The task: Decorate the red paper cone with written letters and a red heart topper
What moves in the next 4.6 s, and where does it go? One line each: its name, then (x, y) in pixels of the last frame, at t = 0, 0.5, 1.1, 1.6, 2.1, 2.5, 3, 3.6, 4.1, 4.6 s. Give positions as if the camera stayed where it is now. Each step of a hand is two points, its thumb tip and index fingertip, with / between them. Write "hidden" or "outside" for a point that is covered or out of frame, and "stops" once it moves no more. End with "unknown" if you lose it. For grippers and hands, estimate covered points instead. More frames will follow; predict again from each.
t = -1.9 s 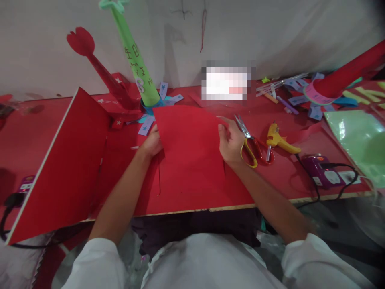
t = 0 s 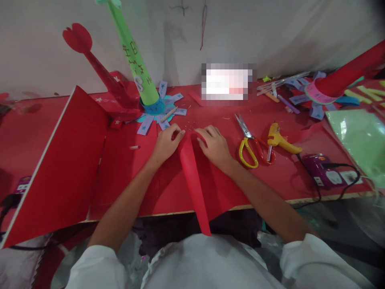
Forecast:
red paper sheet: (200, 178) (199, 175) (203, 157) (202, 162) (195, 157) (192, 162) (195, 161) (201, 152) (206, 150) (191, 165)
left hand: (184, 131)/(180, 136) (184, 125)/(180, 133) (192, 104)/(186, 114) (200, 104)/(194, 112) (200, 114)/(199, 108) (210, 122)/(212, 112) (203, 114)/(203, 106) (194, 94)/(189, 89) (194, 103)/(189, 90) (202, 113)/(201, 102)
right hand: (201, 138)/(194, 131) (202, 138)/(202, 122) (213, 125)/(210, 120) (215, 128)/(204, 117) (208, 126)/(203, 126) (207, 128)/(209, 129) (212, 122)/(208, 121) (209, 125)/(197, 118) (199, 138)/(201, 113) (208, 124)/(200, 126)

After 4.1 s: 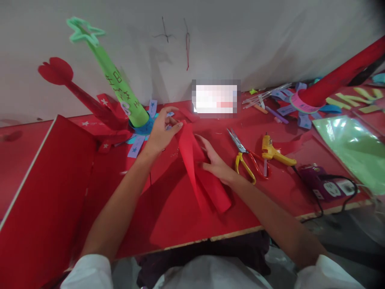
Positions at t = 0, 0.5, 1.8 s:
red paper sheet: (201, 173) (186, 193) (209, 196)
left hand: (185, 125)/(179, 112) (194, 134)/(192, 123) (198, 136)/(196, 131)
right hand: (193, 163)/(193, 134) (201, 148)/(193, 149) (205, 145)/(198, 141)

